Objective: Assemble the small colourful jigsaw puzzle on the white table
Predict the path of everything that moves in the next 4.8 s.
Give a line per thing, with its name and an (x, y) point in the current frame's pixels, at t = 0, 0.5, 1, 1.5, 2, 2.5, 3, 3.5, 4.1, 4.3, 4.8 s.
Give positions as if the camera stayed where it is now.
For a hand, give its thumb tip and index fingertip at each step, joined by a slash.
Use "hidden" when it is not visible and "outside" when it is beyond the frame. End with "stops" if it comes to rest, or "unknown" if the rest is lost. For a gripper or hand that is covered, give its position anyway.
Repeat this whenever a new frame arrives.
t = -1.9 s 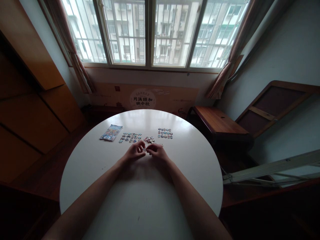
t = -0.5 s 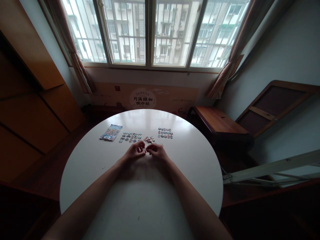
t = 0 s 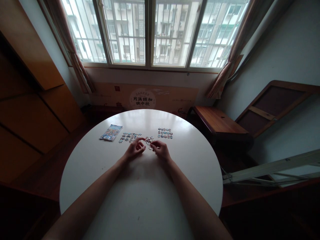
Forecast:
small colourful jigsaw piece: (151, 144) (167, 142) (164, 140) (159, 140) stops
left hand: (145, 147)/(146, 141) (146, 148)/(146, 149) stops
right hand: (151, 145)/(150, 145) (169, 142)/(169, 143) (165, 143)/(164, 142) (156, 146)/(157, 142) (155, 147)/(157, 141) (155, 146)/(158, 140) (155, 146)/(158, 140) (161, 144)/(160, 140) (149, 151)/(147, 146) stops

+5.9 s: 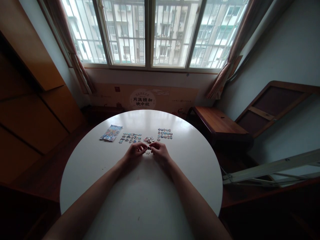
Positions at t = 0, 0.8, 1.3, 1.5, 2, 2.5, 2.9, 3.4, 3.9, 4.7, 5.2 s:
small pale jigsaw piece: hidden hidden (163, 145) (158, 146) (151, 143) stops
right hand: (150, 148)/(149, 147) (151, 145)/(150, 145) (164, 145)/(163, 145) (159, 146)/(157, 147) (154, 145)/(151, 144) (152, 148)/(150, 148) stops

